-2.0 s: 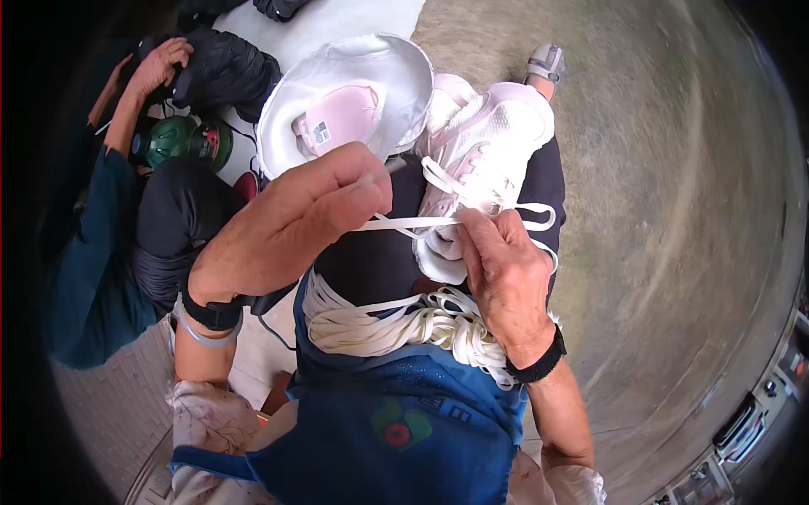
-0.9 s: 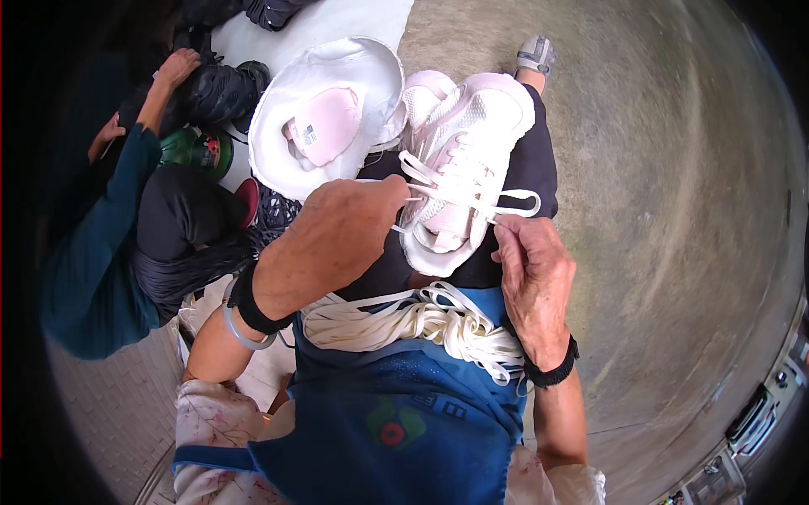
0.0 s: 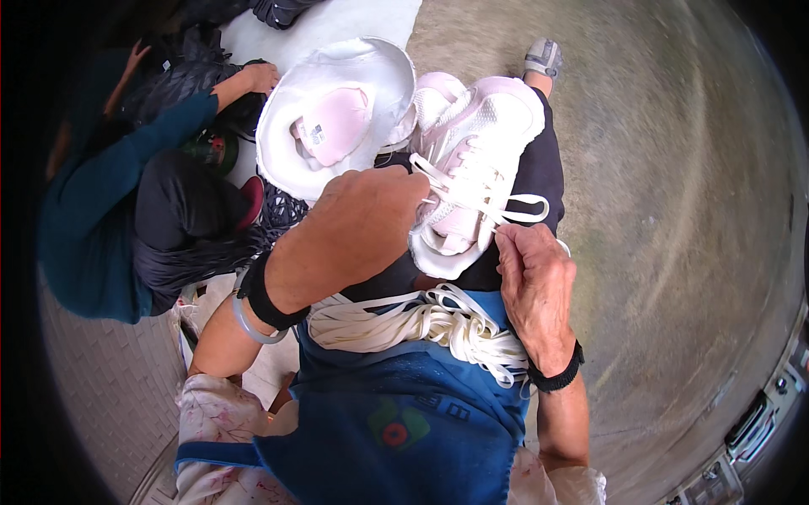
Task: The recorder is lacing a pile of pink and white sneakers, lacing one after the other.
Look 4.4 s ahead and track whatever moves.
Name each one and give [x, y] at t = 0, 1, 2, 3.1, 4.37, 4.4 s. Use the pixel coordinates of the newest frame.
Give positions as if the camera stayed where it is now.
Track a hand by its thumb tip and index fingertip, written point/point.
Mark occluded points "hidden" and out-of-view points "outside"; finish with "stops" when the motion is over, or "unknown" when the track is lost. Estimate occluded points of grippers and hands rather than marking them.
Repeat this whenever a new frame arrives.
white shoelace: [478, 206] [476, 205] [479, 202] [473, 184] [461, 189] [461, 191]
left hand: [408, 205]/[408, 202] [433, 213]/[429, 196] [420, 221]/[437, 206] [470, 110]/[471, 100] [420, 194]/[425, 182] [421, 195]/[425, 183]
right hand: [501, 240]/[503, 232] [488, 232]/[490, 228] [486, 256]/[490, 221] [508, 94]/[491, 98] [485, 215]/[490, 194] [486, 215]/[490, 193]

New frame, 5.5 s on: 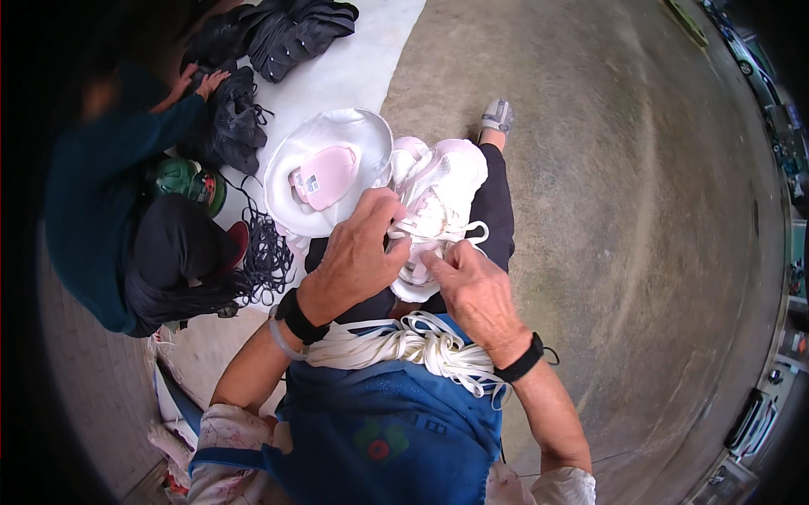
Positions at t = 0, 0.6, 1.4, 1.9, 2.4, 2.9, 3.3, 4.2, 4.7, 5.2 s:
pink and white sneaker upper: [439, 211] [438, 207] [443, 219] [444, 216] [441, 218] [441, 218] [442, 220] [438, 223] [441, 234] [442, 238]
white shoelace: [440, 234] [441, 213] [455, 235] [455, 233] [450, 233] [455, 235] [455, 237] [434, 233] stops
left hand: [402, 242]/[398, 216] [427, 253]/[431, 233] [432, 191]/[430, 182] [422, 235]/[417, 217] [424, 217]/[418, 213] [431, 197]/[423, 194] [432, 196]/[421, 192] [411, 272]/[417, 265] [399, 266]/[411, 265] [390, 267]/[412, 263]
right hand: [444, 283]/[434, 265] [461, 179]/[458, 197] [501, 188]/[498, 196] [472, 249]/[480, 243] [458, 258]/[466, 252] [458, 270]/[463, 263] [467, 288]/[473, 285] [500, 219]/[479, 218] [468, 246]/[452, 235] [479, 237]/[451, 224]

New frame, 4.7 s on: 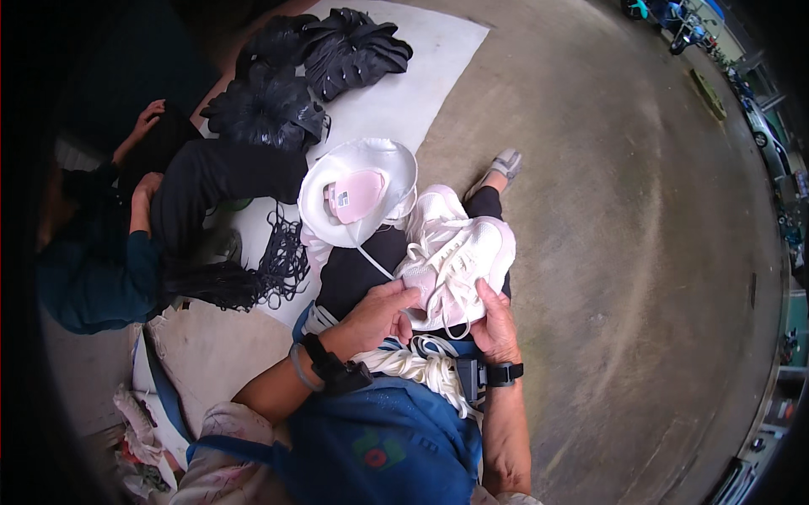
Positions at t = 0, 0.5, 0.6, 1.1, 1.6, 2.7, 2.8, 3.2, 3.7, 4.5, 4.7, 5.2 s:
pink and white sneaker upper: [458, 269] [459, 272] [456, 271] [452, 266] [453, 268] [418, 205] [406, 199] [409, 188] [399, 184] [383, 179] stops
bunch of laced pink and white sneaker uppers: [356, 193] [356, 193] [356, 193] [356, 193] [356, 193] [339, 195] [337, 193] [336, 188] [333, 198] [374, 191] [381, 188] [389, 190]
stack of unlaced pink and white sneaker uppers: [435, 212] [435, 212] [435, 212] [435, 212] [435, 212] [435, 212] [435, 212] [435, 212] [435, 212] [439, 251] [437, 250] [431, 253]
left hand: [415, 291]/[424, 294] [408, 289]/[427, 290] [406, 286]/[426, 290] [416, 281]/[435, 288] [314, 212]/[304, 196] [334, 226]/[314, 186] [335, 233]/[312, 194] [340, 218]/[314, 181] [318, 225]/[314, 199] [406, 255]/[415, 245] [407, 253]/[410, 242] [388, 254]/[388, 245]
right hand: [479, 284]/[466, 274] [490, 278]/[466, 263] [491, 279]/[469, 258] [490, 269]/[475, 254] [508, 274]/[478, 261] [414, 182]/[408, 175] [397, 183]/[399, 176] [367, 184]/[370, 198] [336, 215]/[340, 207] [455, 236]/[478, 232] [441, 226]/[471, 223] [433, 231]/[452, 218]

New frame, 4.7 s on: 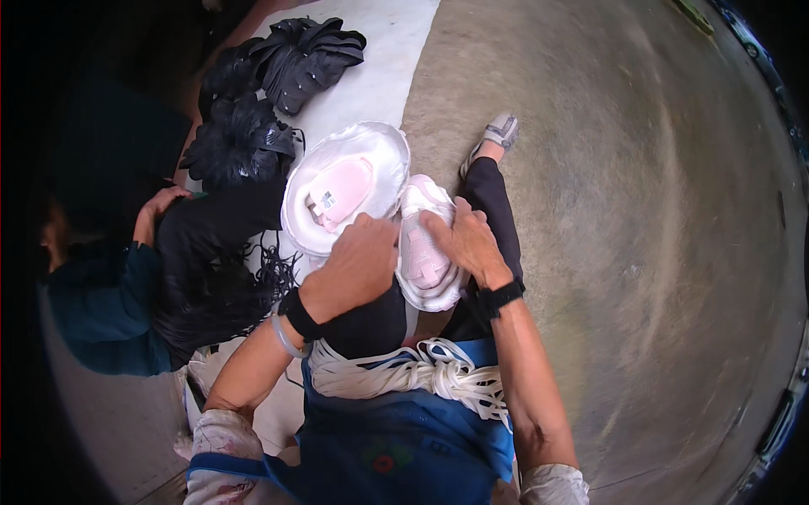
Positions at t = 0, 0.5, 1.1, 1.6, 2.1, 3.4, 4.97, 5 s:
pink and white sneaker upper: [346, 187] [347, 182] [321, 177] [292, 230] [295, 249] [314, 357] [299, 315] [293, 319]
bunch of laced pink and white sneaker uppers: [346, 198] [360, 195] [355, 191] [334, 208] [340, 214] [318, 260] [336, 231] [331, 232]
stack of unlaced pink and white sneaker uppers: [429, 244] [425, 247] [426, 245] [426, 249] [436, 255] [341, 247] [433, 251] [429, 251]
left hand: [393, 258]/[394, 246] [376, 262]/[375, 252] [362, 269]/[344, 265] [348, 328]/[335, 328] [346, 320]/[343, 316] [286, 261]/[287, 234] [265, 242]/[269, 233] [258, 240]/[262, 231]
right hand: [426, 218]/[462, 204] [422, 224]/[442, 202] [434, 225]/[449, 210] [429, 234]/[444, 213] [450, 255]/[465, 226] [321, 337]/[287, 318] [459, 257]/[470, 240] [455, 256]/[467, 241]

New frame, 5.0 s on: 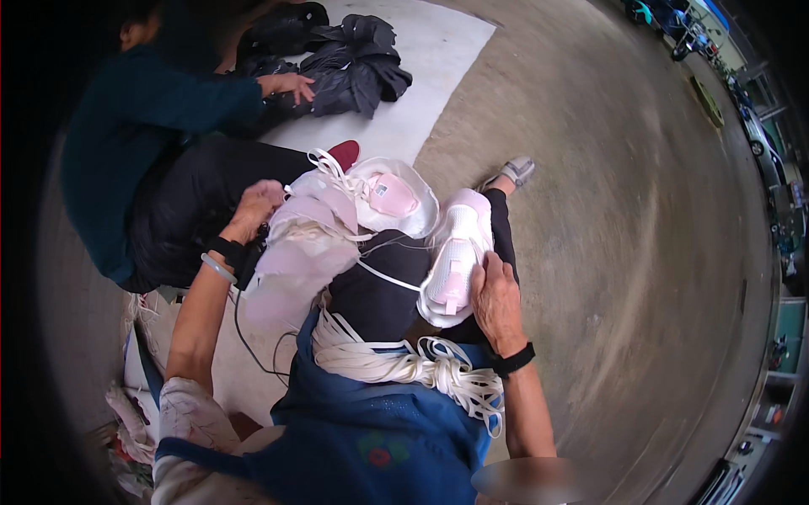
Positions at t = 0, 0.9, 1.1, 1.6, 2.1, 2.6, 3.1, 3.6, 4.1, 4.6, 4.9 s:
pink and white sneaker upper: [286, 288] [301, 240] stops
bunch of laced pink and white sneaker uppers: [344, 215] [361, 199] stops
white shoelace: hidden hidden hidden hidden hidden hidden hidden [510, 376] [572, 386] [629, 420] [695, 318]
left hand: [277, 198]/[283, 191] [426, 281]/[422, 271] [422, 291]/[426, 274] [434, 311]/[465, 289] [432, 303]/[430, 294] [454, 345]/[453, 338] [424, 384]/[447, 360] [428, 382]/[441, 363] [431, 376]/[434, 367] [436, 379]/[449, 360] [470, 354]/[482, 351]
right hand: [479, 268]/[490, 258] [474, 263]/[487, 267] [479, 279]/[493, 274] [466, 307]/[478, 307] [456, 313]/[465, 317] [548, 361]/[542, 362] [500, 392]/[506, 381] [515, 382]/[515, 376] [625, 389]/[619, 391] [728, 430]/[727, 423] [622, 330]/[609, 333]

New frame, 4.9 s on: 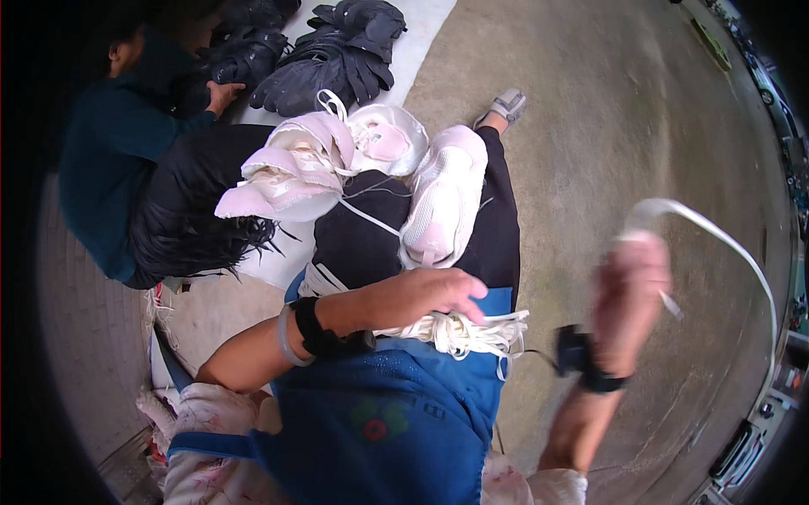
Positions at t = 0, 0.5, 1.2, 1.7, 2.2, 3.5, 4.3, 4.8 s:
white shoelace: [720, 236] [423, 278] [369, 188] [477, 250] [367, 195] [470, 255] [442, 166] [441, 165]
left hand: [455, 296]/[472, 292] [312, 166]/[344, 169] [333, 252]/[336, 254] [347, 226]/[342, 220] [346, 218]/[362, 219] [399, 196]/[407, 185] [439, 190]/[437, 185] [436, 192]/[437, 188]
right hand: [633, 254]/[619, 259] [477, 319]/[472, 325] [497, 239]/[520, 221] [514, 325]/[510, 319] [490, 252]/[491, 248] [491, 268]/[491, 252] [469, 201]/[470, 194] [466, 200]/[466, 191]

